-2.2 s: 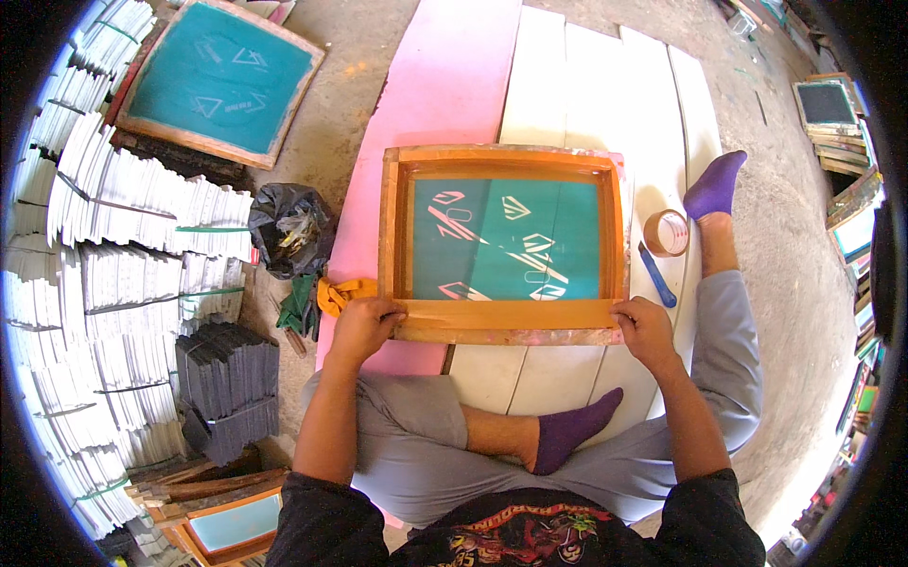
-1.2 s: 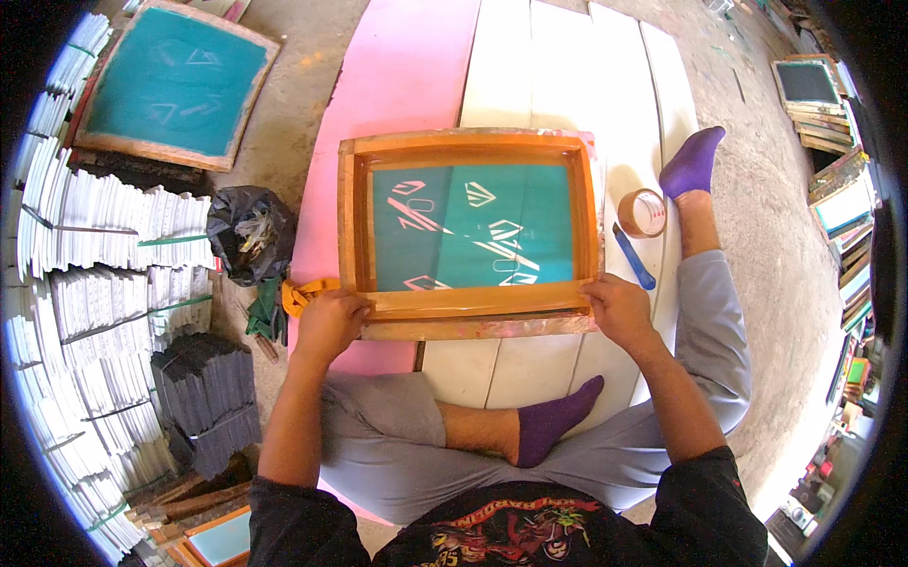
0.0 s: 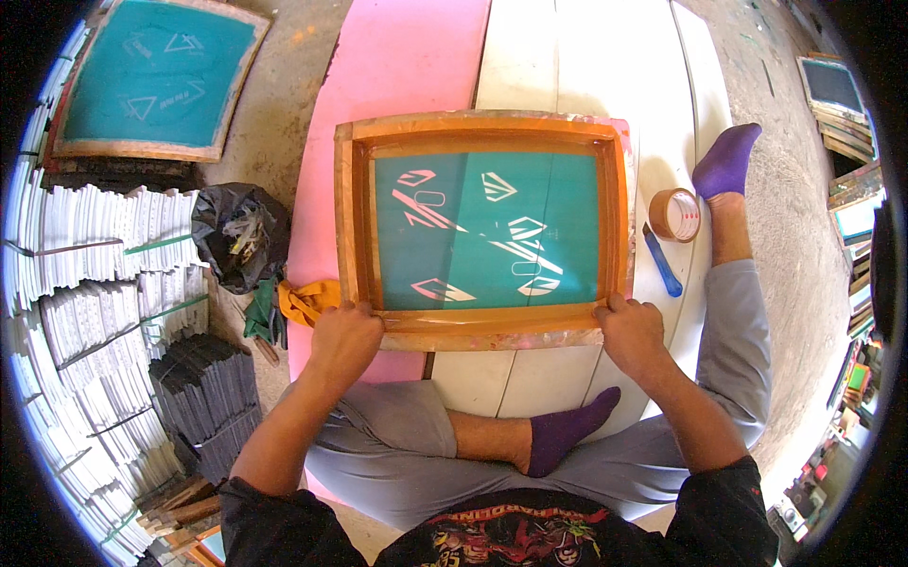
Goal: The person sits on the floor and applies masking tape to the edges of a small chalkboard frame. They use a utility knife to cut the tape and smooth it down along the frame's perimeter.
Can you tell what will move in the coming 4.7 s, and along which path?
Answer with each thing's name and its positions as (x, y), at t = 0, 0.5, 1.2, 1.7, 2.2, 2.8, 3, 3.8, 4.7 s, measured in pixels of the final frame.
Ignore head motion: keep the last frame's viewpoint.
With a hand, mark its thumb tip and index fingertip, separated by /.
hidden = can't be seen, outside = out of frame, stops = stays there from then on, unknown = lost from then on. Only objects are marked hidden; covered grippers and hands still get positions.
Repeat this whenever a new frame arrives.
left hand: (365, 331)/(363, 331) (370, 333)/(365, 333) (371, 331)/(367, 333) (372, 330)/(368, 333) (374, 329)/(370, 332) (373, 329)/(371, 331) (374, 327)/(371, 330) (375, 326)/(372, 330) (383, 298)/(380, 296)
right hand: (610, 325)/(605, 316) (609, 327)/(606, 320) (609, 330)/(605, 320) (608, 328)/(605, 322) (610, 328)/(606, 325) (607, 325)/(608, 326) (606, 323)/(609, 326) (605, 322)/(606, 322) (597, 292)/(597, 291)

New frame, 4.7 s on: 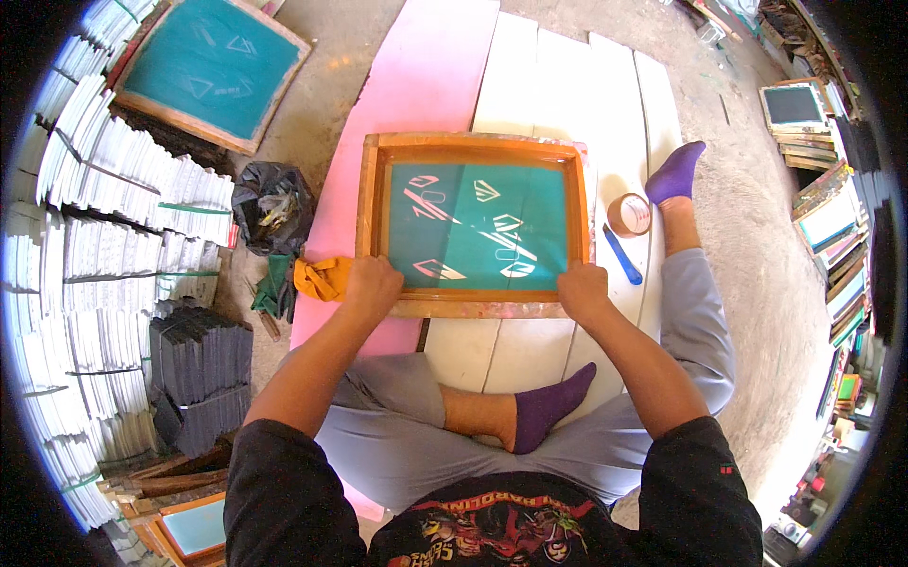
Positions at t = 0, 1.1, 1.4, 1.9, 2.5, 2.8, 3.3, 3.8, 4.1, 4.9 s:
left hand: (386, 284)/(382, 284) (435, 327)/(439, 295) (435, 323)/(437, 295) (418, 325)/(416, 296) (416, 322)/(412, 295) (414, 323)/(408, 295) (421, 324)/(414, 296) (438, 324)/(433, 298) (445, 326)/(440, 298) (406, 297)/(390, 276)
right hand: (570, 288)/(570, 288) (544, 331)/(556, 293) (547, 324)/(550, 295) (547, 323)/(548, 298) (550, 325)/(558, 299) (557, 325)/(566, 300) (565, 329)/(575, 292) (565, 327)/(572, 298) (566, 329)/(573, 299) (501, 328)/(506, 301)

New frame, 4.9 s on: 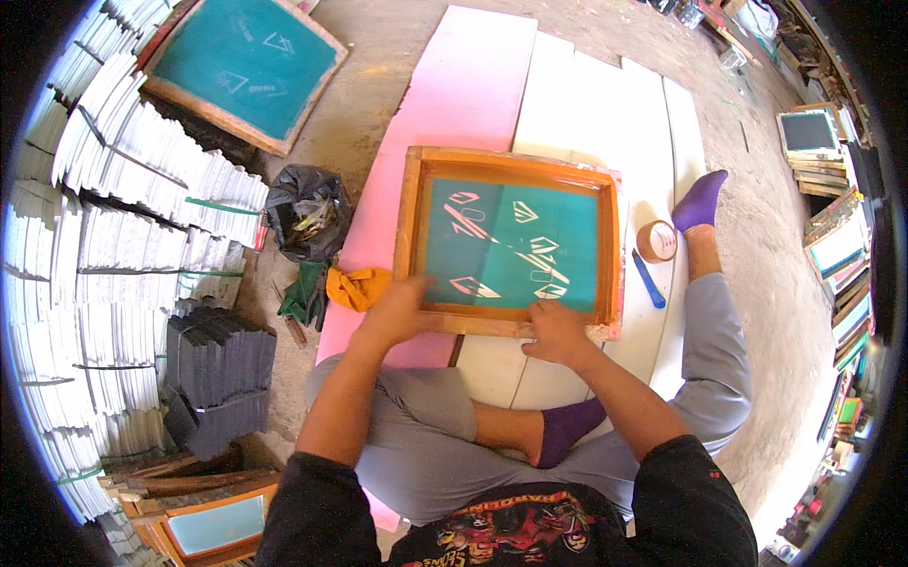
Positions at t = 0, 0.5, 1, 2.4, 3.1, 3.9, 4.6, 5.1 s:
left hand: (440, 313)/(424, 291) (415, 283)/(398, 290) (417, 285)/(399, 292) (412, 284)/(396, 290) (409, 285)/(394, 287) (563, 352)/(558, 323) (583, 345)/(586, 325) (566, 348)/(565, 324)
right hand: (529, 346)/(534, 319) (423, 345)/(431, 316) (418, 335)/(427, 308) (422, 330)/(431, 318) (522, 310)/(540, 321) (594, 315)/(597, 310) (601, 349)/(594, 319) (592, 352)/(593, 321)

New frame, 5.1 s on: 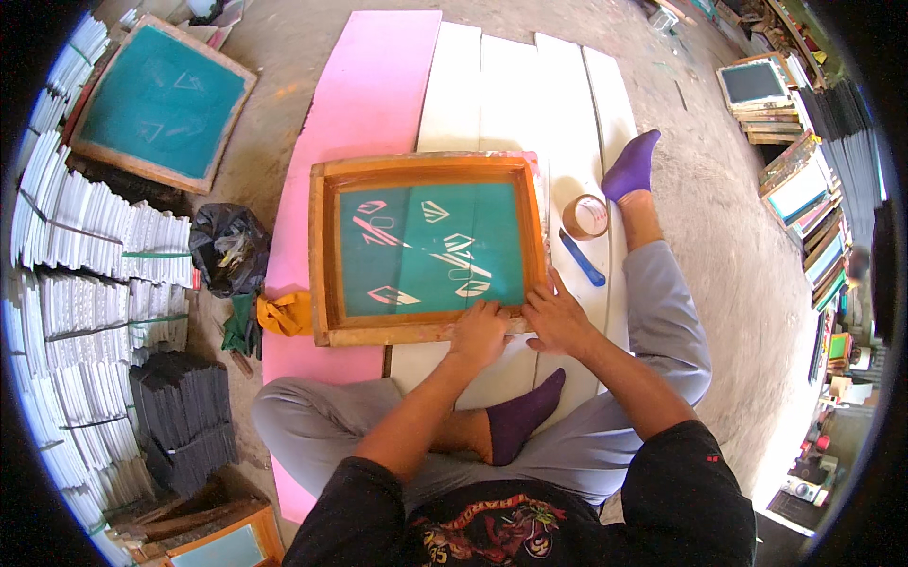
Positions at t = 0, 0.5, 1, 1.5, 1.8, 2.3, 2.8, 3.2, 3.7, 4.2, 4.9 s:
roll of brown tape: (586, 217) (586, 217) (586, 217) (586, 217) (586, 217) (586, 217) (586, 217) (586, 217) (586, 217) (558, 227) (542, 328)
left hand: (506, 341)/(501, 318) (401, 349)/(402, 335) (399, 350)/(401, 336) (419, 338)/(417, 319) (419, 341)/(418, 321) (407, 346)/(403, 327) (377, 350)/(379, 338) (381, 352)/(378, 334) (378, 352)/(371, 330) (455, 326)/(442, 296) (466, 315)/(496, 289)
right hand: (535, 342)/(532, 311) (470, 357)/(473, 333) (478, 355)/(484, 329) (520, 324)/(520, 311) (490, 338)/(490, 317) (505, 327)/(507, 313) (457, 344)/(455, 319) (441, 344)/(447, 322) (532, 275)/(548, 260) (564, 268)/(570, 251) (560, 372)/(559, 349)

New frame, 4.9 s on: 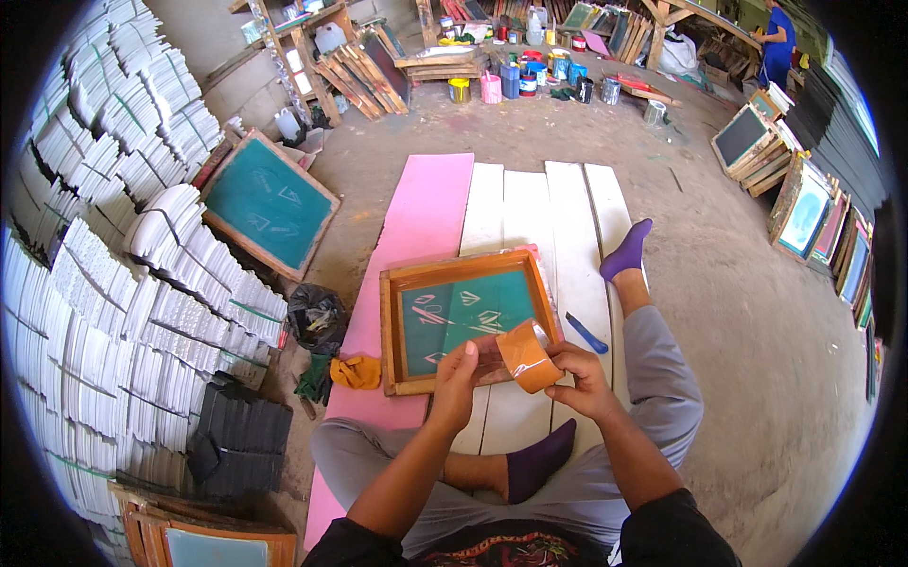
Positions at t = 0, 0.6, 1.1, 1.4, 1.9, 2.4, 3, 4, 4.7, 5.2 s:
roll of brown tape: (528, 356) (522, 357) (524, 361) (524, 363) (535, 365) (491, 373) (420, 371) (398, 366) (397, 364) (434, 350)
left hand: (472, 342)/(497, 333) (497, 357)/(491, 342) (494, 357)/(491, 357) (488, 363)/(486, 364) (455, 367)/(461, 369) (430, 372)/(426, 374) (324, 321)/(326, 325) (323, 319)/(323, 316) (329, 313)/(330, 318) (391, 356)/(417, 352)
right hand: (548, 392)/(543, 372) (548, 385)/(544, 372) (550, 386)/(545, 376) (548, 390)/(544, 374) (553, 387)/(551, 373) (514, 394)/(510, 380) (449, 387)/(443, 375) (423, 381)/(420, 369) (425, 383)/(422, 367) (463, 372)/(457, 360)

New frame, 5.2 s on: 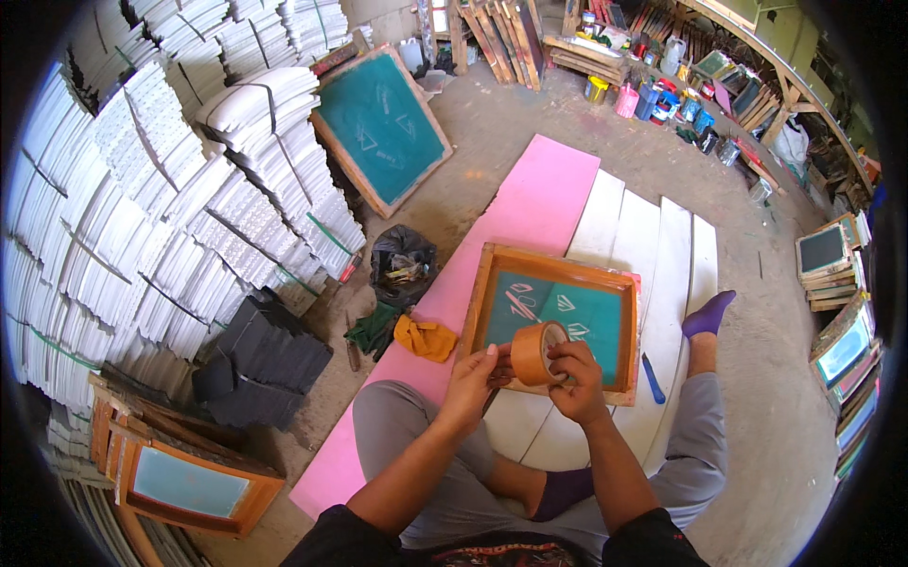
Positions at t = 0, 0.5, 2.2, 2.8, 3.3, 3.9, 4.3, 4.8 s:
roll of brown tape: (539, 353) (564, 367) (571, 401) (565, 421) (558, 423) (543, 425) (550, 420) (564, 419)
left hand: (490, 344)/(514, 347) (525, 362)/(533, 360) (526, 399)/(521, 374) (522, 410)/(515, 408) (529, 412)/(526, 412) (536, 422)/(530, 420) (540, 414)/(534, 414) (549, 401)/(547, 401)
right hand: (554, 383)/(556, 370) (578, 395)/(580, 384) (566, 423)/(584, 404) (562, 444)/(578, 418) (560, 446)/(569, 417) (617, 384)/(619, 401) (620, 387)/(616, 399) (562, 429)/(582, 399)

